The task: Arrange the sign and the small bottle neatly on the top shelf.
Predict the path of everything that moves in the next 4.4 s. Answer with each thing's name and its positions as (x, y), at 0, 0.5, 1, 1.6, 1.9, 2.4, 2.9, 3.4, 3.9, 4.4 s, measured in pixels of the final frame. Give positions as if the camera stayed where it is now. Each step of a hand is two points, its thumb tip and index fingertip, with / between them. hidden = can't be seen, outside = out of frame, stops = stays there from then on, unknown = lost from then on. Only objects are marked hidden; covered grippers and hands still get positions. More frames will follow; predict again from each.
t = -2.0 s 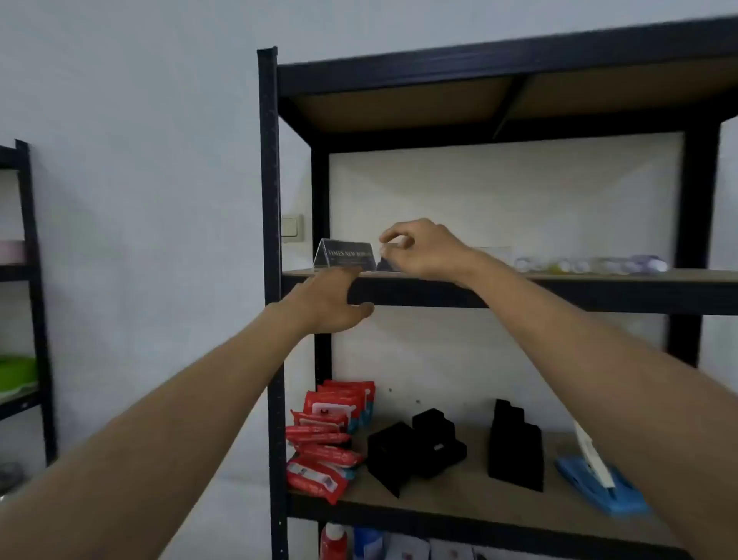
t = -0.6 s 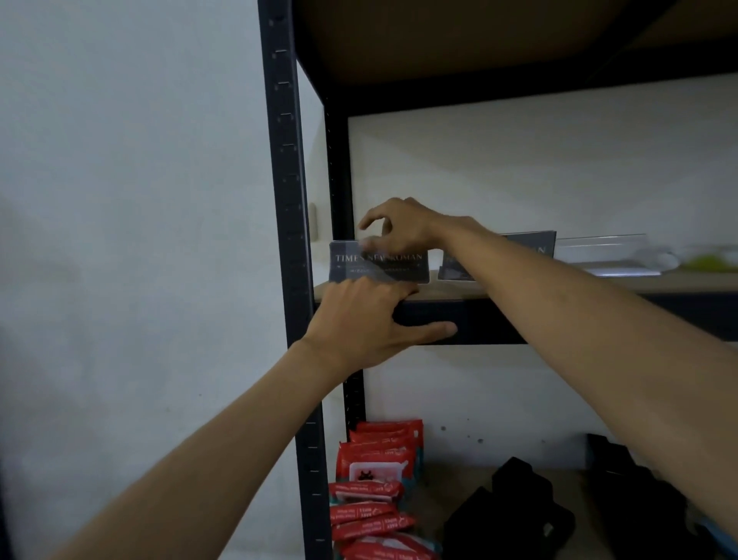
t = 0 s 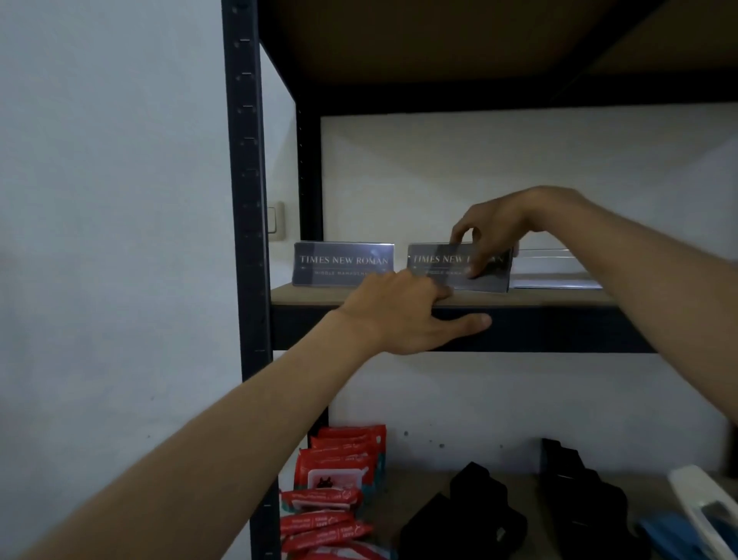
Times New Roman sign: (459, 267) (448, 266) stops
left hand: (489, 315)/(453, 302) (487, 324)/(458, 306) (488, 323)/(456, 304) (603, 296)/(547, 311) (617, 310)/(559, 294) (637, 306)/(567, 308) (624, 309)/(578, 298) (621, 310)/(578, 297) (628, 310)/(581, 304) (625, 310)/(560, 295)
right hand: (468, 275)/(455, 250) (465, 265)/(440, 249) (467, 258)/(441, 238) (543, 260)/(539, 245) (554, 266)/(548, 255) (540, 277)/(529, 250) (552, 257)/(535, 258) (553, 256)/(552, 262) (553, 256)/(563, 263) (594, 237)/(573, 221)

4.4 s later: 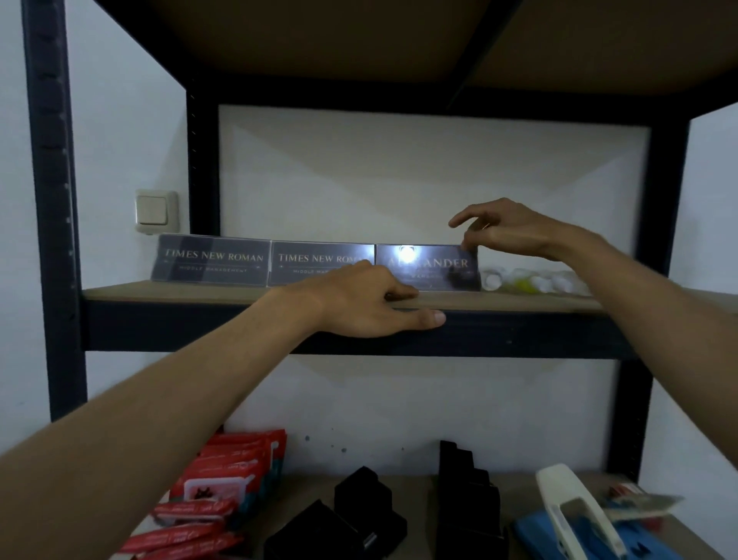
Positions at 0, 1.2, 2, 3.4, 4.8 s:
small clear spray bottle: (491, 279) (495, 281) (493, 260) (495, 252) (495, 252)
small clear spray bottle: (509, 281) (509, 281) (509, 281) (515, 256) (506, 252)
spray bottle with yellow liquid: (527, 283) (527, 283) (527, 283) (527, 283) (523, 261)
left hand: (446, 313)/(419, 298) (582, 331)/(538, 305) (575, 333)/(519, 298) (613, 333)/(531, 298) (627, 340)/(543, 295)
right hand: (462, 242)/(448, 226) (498, 287)/(478, 286) (496, 229)/(492, 223) (522, 216)/(507, 224) (537, 218)/(529, 222)

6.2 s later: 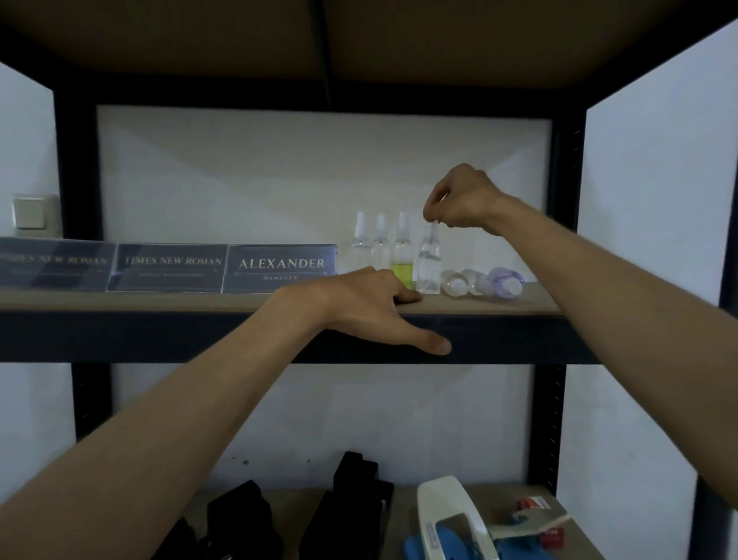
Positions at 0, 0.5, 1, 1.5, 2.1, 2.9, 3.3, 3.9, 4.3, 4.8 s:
small clear spray bottle: (454, 283) (454, 283) (454, 283) (451, 285) (451, 263) stops
small clear spray bottle: (477, 283) (477, 283) (477, 283) (477, 283) (477, 283) (474, 279) (476, 264) stops
purple spray bottle: (505, 283) (505, 283) (505, 283) (505, 283) (505, 283) (505, 283) (505, 283) (505, 283) (499, 284) (504, 253)
left hand: (453, 343)/(423, 293) (451, 342)/(423, 292) (454, 341)/(426, 293) (480, 338)/(435, 297) (481, 336)/(436, 296) (509, 337)/(458, 296) (514, 340)/(458, 296) (512, 339)/(459, 295) stops
right hand: (431, 216)/(428, 215) (427, 227)/(427, 218) (451, 261)/(441, 241) (452, 293)/(438, 283) (447, 219)/(451, 231) (482, 274)/(481, 268) (479, 212)/(470, 212) (465, 214)/(474, 199) (528, 284)/(497, 278) (508, 209)/(495, 206)

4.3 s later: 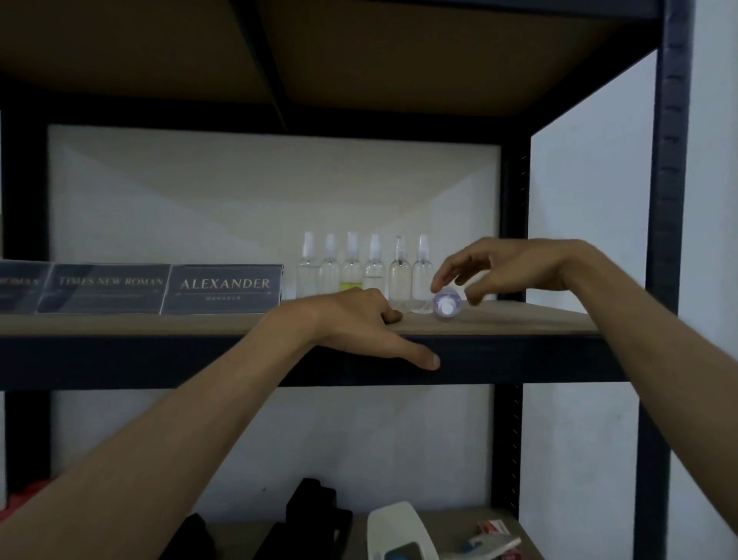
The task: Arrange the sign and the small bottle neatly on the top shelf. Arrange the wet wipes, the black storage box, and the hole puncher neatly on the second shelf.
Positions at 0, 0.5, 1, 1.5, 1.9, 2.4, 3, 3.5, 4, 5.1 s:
purple spray bottle: (447, 303) (451, 272) (449, 273) (427, 294) (427, 294) hidden hidden hidden hidden hidden
red wet wipe packs: (23, 499) (23, 499) (23, 499) (23, 499) (23, 499) (23, 499) outside outside outside outside
left hand: (439, 359)/(401, 313) (436, 357)/(401, 313) (437, 359)/(400, 319) (407, 368)/(400, 333) outside/(230, 522) outside outside outside outside outside/(23, 537)
right hand: (464, 303)/(434, 297) (445, 230)/(435, 228) (440, 222)/(448, 219) (410, 216)/(408, 220) (239, 424)/(239, 436) outside outside outside outside outside

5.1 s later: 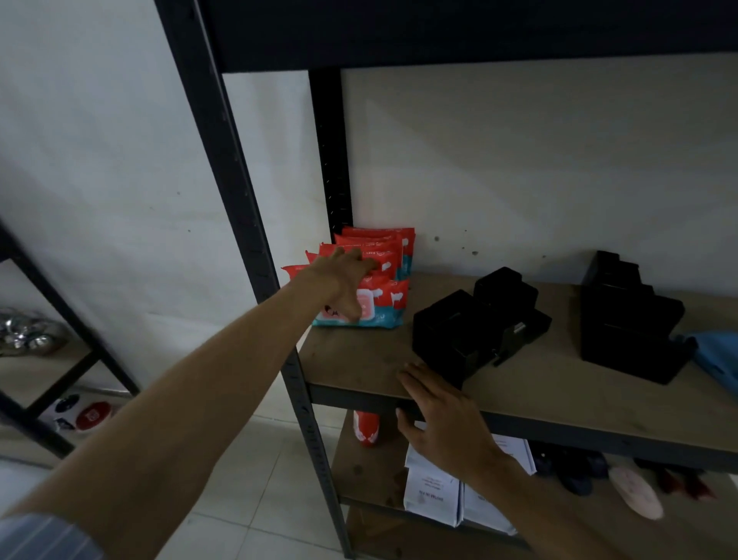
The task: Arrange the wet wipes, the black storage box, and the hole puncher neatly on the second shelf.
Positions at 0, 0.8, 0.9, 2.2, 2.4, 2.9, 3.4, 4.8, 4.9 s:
left hand: (354, 318)/(372, 266) (374, 326)/(396, 267) (376, 326)/(404, 266) (405, 300)/(379, 265) (397, 294)/(379, 271) (428, 288)/(385, 242) (408, 286)/(391, 263) (406, 272)/(343, 226) (396, 260)/(327, 228)

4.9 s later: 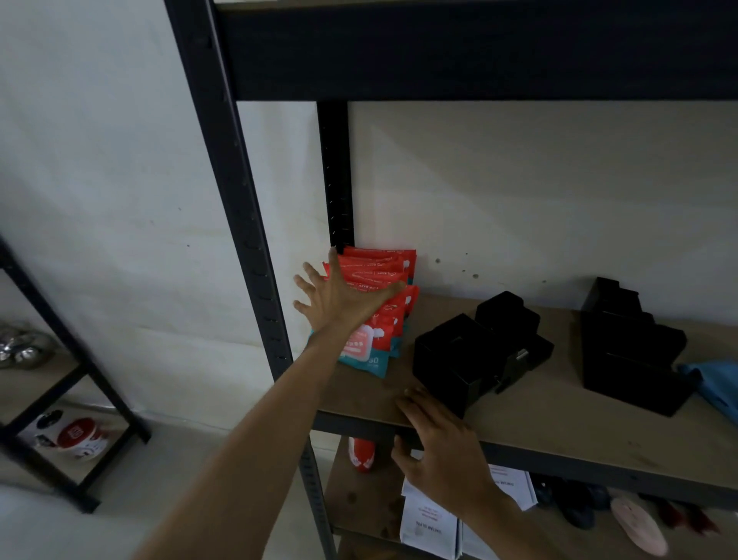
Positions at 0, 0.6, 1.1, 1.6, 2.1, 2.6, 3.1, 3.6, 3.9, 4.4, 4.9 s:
black desk organizer box: (482, 351) (482, 351) (482, 351) (480, 352) (465, 334) (487, 329) (479, 315) (482, 321) stops
black tiered organizer box: (634, 348) (634, 348) (634, 348) (634, 348) (634, 348) (634, 348) (634, 348) (634, 348) (643, 351) (628, 344) (616, 340)
left hand: (399, 282)/(329, 248) (391, 279)/(338, 267) (419, 319)/(395, 279) (457, 437)/(424, 389) (465, 448)/(418, 375) (463, 445)/(422, 369) (469, 446)/(435, 361) (476, 444)/(441, 365) (548, 455)/(510, 373) (615, 466)/(565, 380) (611, 466)/(562, 375)
right hand: (392, 446)/(397, 409) (393, 445)/(396, 409) (416, 432)/(410, 405) (502, 392)/(490, 336) (468, 367)/(463, 312) (477, 363)/(481, 308) (464, 346)/(473, 301) (507, 330)/(515, 292) (647, 395)/(612, 333) (611, 371)/(621, 361) (660, 385)/(603, 317)

